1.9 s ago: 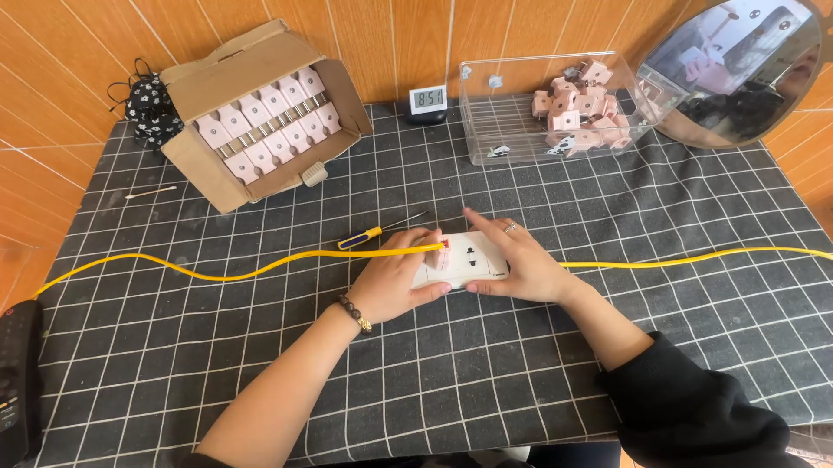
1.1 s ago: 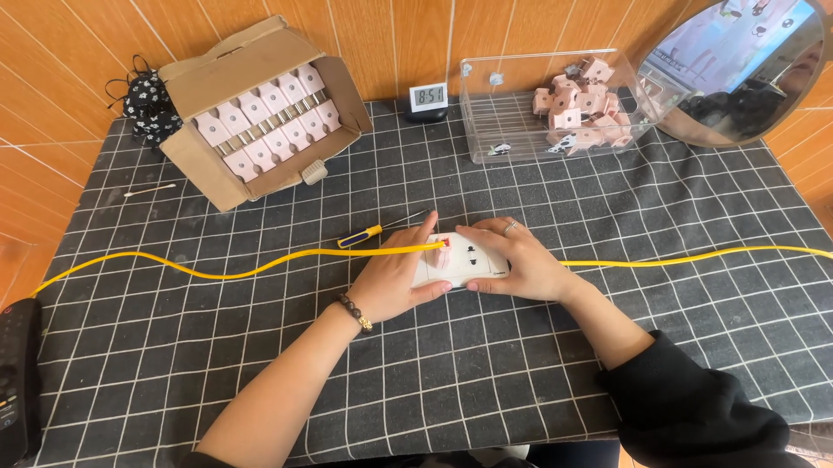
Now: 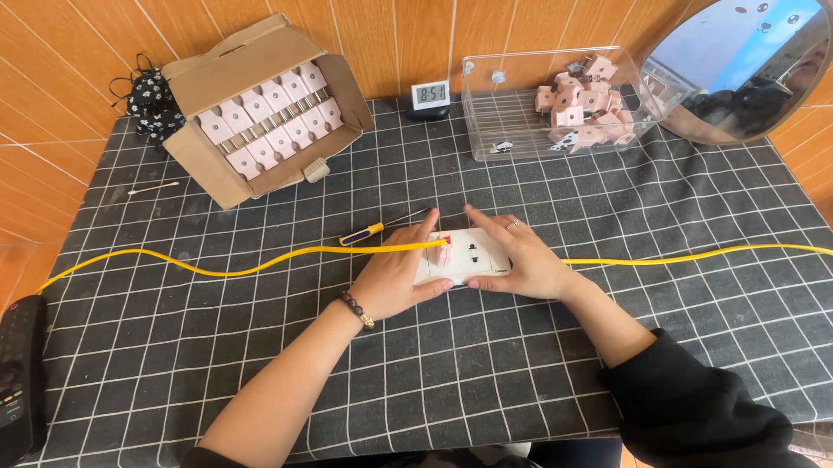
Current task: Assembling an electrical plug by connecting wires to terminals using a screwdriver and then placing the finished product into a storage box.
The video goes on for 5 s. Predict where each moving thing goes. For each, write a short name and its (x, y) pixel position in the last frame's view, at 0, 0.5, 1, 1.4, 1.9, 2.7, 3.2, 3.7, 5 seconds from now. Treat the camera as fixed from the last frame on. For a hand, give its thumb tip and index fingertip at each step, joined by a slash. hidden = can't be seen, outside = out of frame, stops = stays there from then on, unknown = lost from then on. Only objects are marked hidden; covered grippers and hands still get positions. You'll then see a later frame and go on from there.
right hand: (471, 290)/(469, 210) (470, 288)/(464, 227) (469, 290)/(464, 227) (468, 290)/(464, 228) (471, 290)/(467, 229) (471, 290)/(469, 217) (472, 289)/(469, 214) (472, 288)/(465, 221) (472, 288)/(467, 222)

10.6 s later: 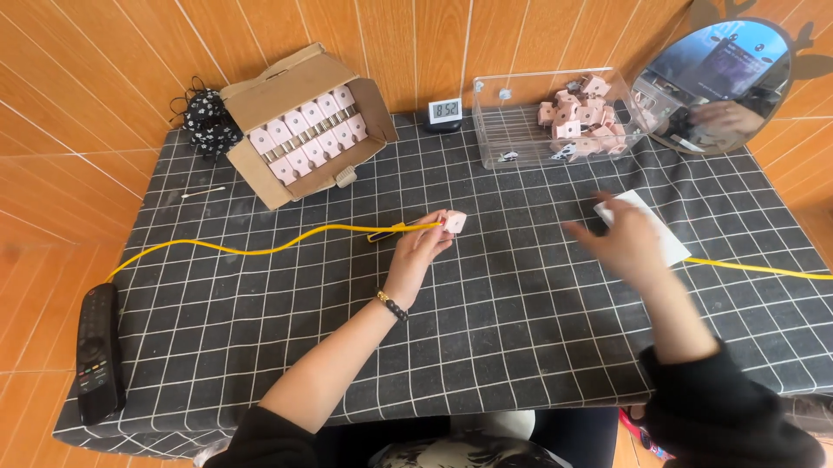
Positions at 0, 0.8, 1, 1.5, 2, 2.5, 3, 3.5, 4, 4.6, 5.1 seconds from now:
yellow cable: (267, 251) (296, 237) (297, 254) stops
yellow-handled screwdriver: (397, 229) (397, 229) (401, 226) (417, 218) (436, 234) (441, 240) (433, 239) (440, 236) (434, 235) stops
pink plug housing: (453, 222) (490, 228) stops
left hand: (440, 226)/(449, 213) (437, 238)/(439, 233) (400, 224)/(398, 213) (418, 222)/(417, 208) (426, 237)/(443, 232) (436, 247)/(440, 235) (427, 232)/(432, 227) (441, 247)/(448, 223) (431, 238)/(438, 224) (429, 234)/(434, 235) (438, 243)/(439, 223)
right hand: (566, 224)/(599, 197) (499, 213)/(485, 224) (504, 212)/(487, 219) (501, 210)/(476, 205) (502, 211)/(477, 206) (489, 219)/(484, 206) (487, 223)/(486, 210) (493, 219)/(492, 207) (488, 222)/(488, 210) stops

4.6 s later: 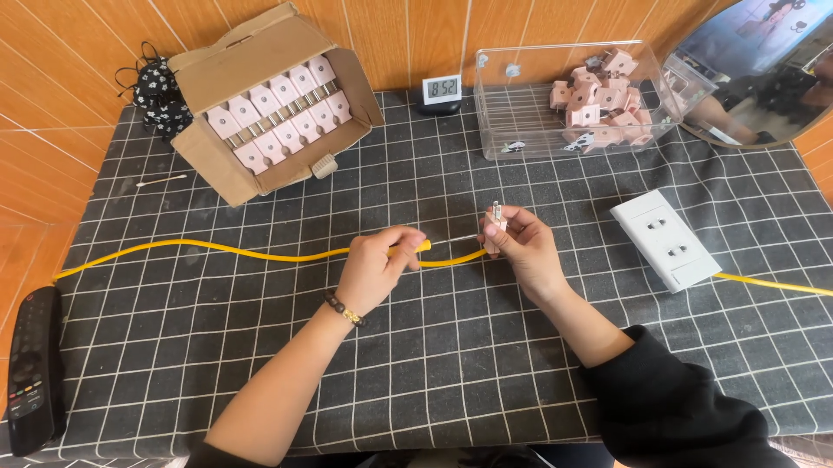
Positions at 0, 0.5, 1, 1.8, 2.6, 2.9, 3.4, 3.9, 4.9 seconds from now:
yellow-handled screwdriver: (423, 244) (423, 240) (424, 239) (417, 233) (446, 292) (446, 287) (445, 284) (442, 282) (421, 237)
pink plug housing: (493, 230) (496, 229) (495, 230) (501, 237) (491, 238) (527, 219) (543, 219) (561, 220) (561, 220)
pink plug cover half: hidden hidden hidden hidden hidden (508, 240) (533, 230) hidden hidden
left hand: (418, 239)/(423, 239) (428, 249)/(430, 225) (421, 244)/(427, 224) (413, 231)/(417, 216) (440, 295)/(447, 282) (441, 289)/(450, 276) (439, 287)/(447, 275) (444, 288)/(447, 271) (418, 240)/(431, 231)
right hand: (485, 226)/(487, 210) (487, 225)/(489, 211) (487, 224)/(487, 211) (499, 216)/(498, 217) (507, 208)/(478, 215) (503, 213)/(504, 200) (511, 206)/(505, 203) (486, 232)/(486, 216) (498, 218)/(491, 210)

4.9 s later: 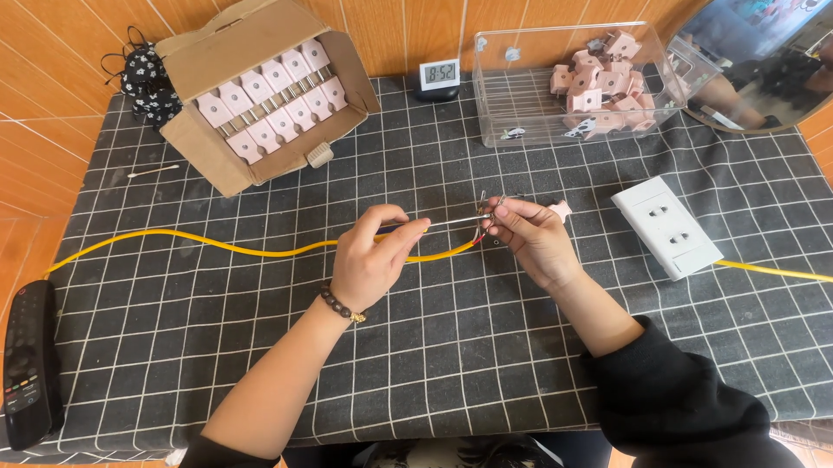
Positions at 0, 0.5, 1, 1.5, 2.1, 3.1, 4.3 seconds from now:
yellow-handled screwdriver: (419, 226) (419, 235) (420, 228) (432, 250) (443, 270) (420, 228) (419, 229)
metal plug prong: (487, 208) (492, 210) (491, 209) (488, 211) (484, 189) stops
left hand: (416, 230)/(429, 220) (422, 236)/(429, 226) (422, 230)/(427, 211) (447, 265)/(433, 244) (436, 269)/(441, 257) (417, 232)/(430, 220) (420, 235)/(424, 212)

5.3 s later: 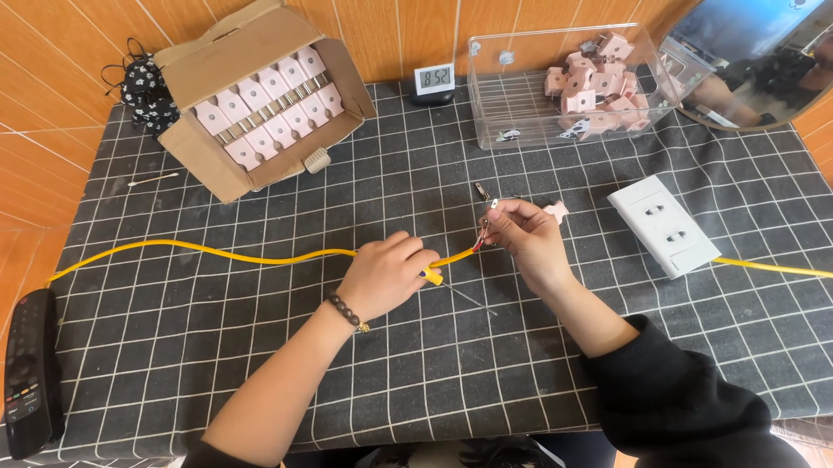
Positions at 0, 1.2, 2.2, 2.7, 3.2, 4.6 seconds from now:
yellow cable: (264, 261) (220, 231) stops
yellow-handled screwdriver: (433, 277) (433, 292) (413, 280) (427, 295) (429, 291) (430, 242)
pink plug housing: (556, 212) (556, 212) (472, 255) (465, 268) (461, 269) (504, 213)
metal plug prong: (491, 213) (455, 272) (450, 256) (457, 268) (457, 264) (495, 205)
left hand: (431, 274)/(433, 260) (431, 269)/(447, 266) (434, 255)/(440, 248) (440, 269)/(448, 261) (435, 264)/(447, 257) (427, 243)/(431, 237)
right hand: (490, 210)/(487, 210) (457, 272)/(446, 270) (460, 271)/(463, 277) (446, 282)/(457, 296) (447, 274)/(463, 296) (489, 210)/(494, 235)

